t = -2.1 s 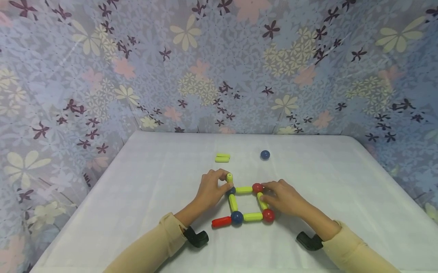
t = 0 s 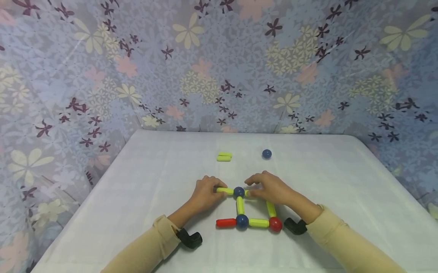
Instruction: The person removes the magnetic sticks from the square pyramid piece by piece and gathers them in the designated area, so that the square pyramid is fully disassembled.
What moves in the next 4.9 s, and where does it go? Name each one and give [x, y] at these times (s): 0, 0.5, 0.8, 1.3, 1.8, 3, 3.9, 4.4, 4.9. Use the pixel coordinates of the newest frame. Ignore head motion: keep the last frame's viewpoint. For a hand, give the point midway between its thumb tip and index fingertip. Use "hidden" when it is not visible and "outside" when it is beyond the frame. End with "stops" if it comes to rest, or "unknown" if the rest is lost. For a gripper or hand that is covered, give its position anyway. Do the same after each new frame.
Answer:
yellow magnetic stick: [224, 190] [224, 190] [225, 191] [219, 180] [223, 164] [224, 160] stops
red magnetic stick: [226, 223] [226, 223] [226, 223] [226, 223] [226, 223] [226, 223] [227, 211] stops
blue magnetic ball: [242, 221] [242, 221] [242, 221] [242, 221] [242, 221] [241, 222] [242, 211] stops
yellow magnetic stick: [240, 206] [240, 206] [240, 206] [240, 206] [240, 206] [240, 206] [240, 196] stops
yellow magnetic stick: [248, 193] hidden hidden hidden hidden [255, 196] [254, 187] stops
red magnetic ball: hidden hidden hidden hidden hidden [270, 196] [268, 188] stops
yellow magnetic stick: [271, 209] [271, 209] [271, 209] [271, 209] [271, 209] hidden [270, 194] stops
yellow magnetic stick: [259, 223] [259, 223] [259, 223] [259, 223] [259, 223] [259, 223] [253, 210] stops
left hand: [232, 190] [232, 191] [232, 191] [226, 179] [229, 163] [229, 159] [230, 171] [231, 209] [231, 210]
right hand: [252, 189] [244, 191] [244, 192] [245, 192] [245, 192] [247, 217] [246, 211] stops

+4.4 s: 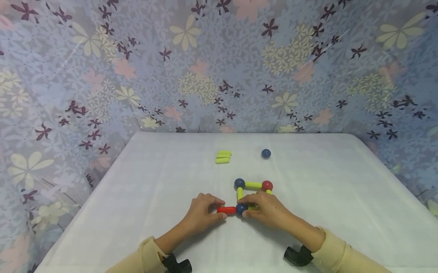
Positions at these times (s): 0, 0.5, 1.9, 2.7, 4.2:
red magnetic stick: [227, 211] [226, 211] [222, 167] [221, 161] [221, 161]
left hand: [231, 209] [230, 210] [226, 167] [225, 160] [244, 210]
right hand: [246, 209] [246, 209] [244, 210] [246, 209] [257, 212]

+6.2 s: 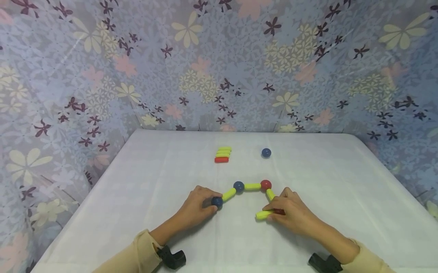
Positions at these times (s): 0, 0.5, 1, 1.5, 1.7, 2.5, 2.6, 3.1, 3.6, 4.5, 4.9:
blue magnetic ball: [216, 202] [215, 197] [217, 199] [217, 198] [217, 198] [219, 199] [218, 199] [225, 169] [242, 153] stops
blue magnetic ball: [239, 187] [240, 185] [241, 186] [243, 191] [244, 195] [246, 195] [246, 196] [248, 195] stops
yellow magnetic stick: [229, 194] [227, 191] [230, 194] [231, 195] [232, 197] [234, 198] stops
yellow magnetic stick: [253, 187] [253, 185] hidden hidden hidden hidden hidden hidden hidden hidden [260, 196]
red magnetic ball: [266, 185] [266, 185] [271, 184] [273, 188] [274, 191] [277, 192] [277, 192] [277, 192] [277, 192] hidden hidden
yellow magnetic stick: [270, 195] [272, 193] [276, 195] [280, 197] [282, 200] [286, 201] [286, 201] [286, 201] [286, 201] hidden hidden
yellow magnetic stick: [264, 215] [270, 217] [273, 217] [275, 222] [277, 226] [285, 225] stops
left hand: [225, 202] [225, 196] [229, 199] [228, 197] [228, 196] [231, 200] [228, 198] [234, 168] [249, 152] [249, 154] [249, 149]
right hand: [270, 214] [270, 213] [238, 186] [240, 195] [241, 198] [243, 199] [243, 199] [244, 199] [244, 199] [255, 192] [255, 197]

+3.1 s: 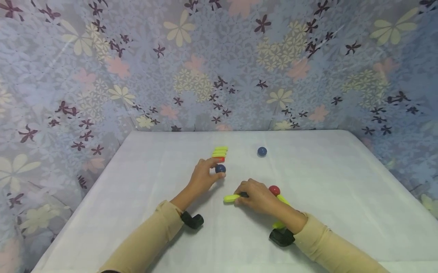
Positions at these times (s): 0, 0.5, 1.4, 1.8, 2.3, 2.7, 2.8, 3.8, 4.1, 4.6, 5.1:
blue magnetic ball: [220, 169] [237, 152] stops
yellow magnetic stick: [232, 199] [232, 198] [233, 199] [233, 199] [232, 198] [232, 196] [232, 195] [200, 174] [196, 158] [199, 151] [200, 151]
left hand: [229, 167] [244, 151] [245, 153] [244, 148] [231, 180] [236, 194] [236, 195] [206, 174] [201, 158] [204, 151] [205, 151]
right hand: [241, 199] [240, 199] [251, 192] [251, 196] [251, 195] [251, 195] [251, 196] [251, 195] [251, 196] [251, 196] [261, 191]

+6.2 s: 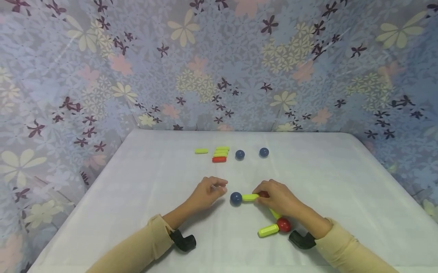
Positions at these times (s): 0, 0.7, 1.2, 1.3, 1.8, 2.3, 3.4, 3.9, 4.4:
blue magnetic ball: [236, 199] [232, 200] [231, 200] [231, 200] [227, 184] [248, 155] [249, 157] [250, 158] [256, 161]
left hand: [232, 185] [242, 199] [242, 199] [241, 199] [237, 183] [257, 154] [257, 156] [257, 155] [249, 154]

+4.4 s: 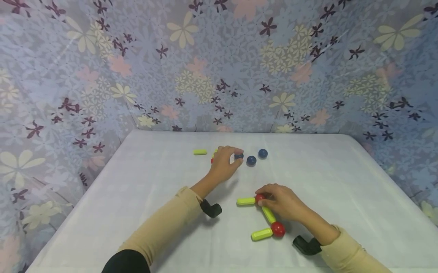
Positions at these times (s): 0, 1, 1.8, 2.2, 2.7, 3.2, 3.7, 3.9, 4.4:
yellow magnetic stick: [246, 202] [247, 200] [219, 182] [199, 160] stops
red magnetic ball: [260, 199] [260, 199] [260, 199] [260, 199] [259, 200] [260, 199] [257, 200] [250, 201] [240, 204]
yellow magnetic stick: [269, 215] [269, 215] [269, 215] [269, 215] [269, 215] [271, 216] [266, 209] [263, 206] [253, 204]
yellow magnetic stick: [262, 234] [262, 234] [262, 234] [262, 234] [262, 234] [264, 235] [268, 235] [275, 230] [273, 223]
left hand: [247, 155] [251, 199] [224, 181] [204, 159] [204, 155] [204, 155] [204, 155] [203, 155] [240, 195]
right hand: [262, 198] [262, 197] [263, 197] [262, 197] [262, 198] [265, 200] [272, 212] [269, 206] [259, 204]

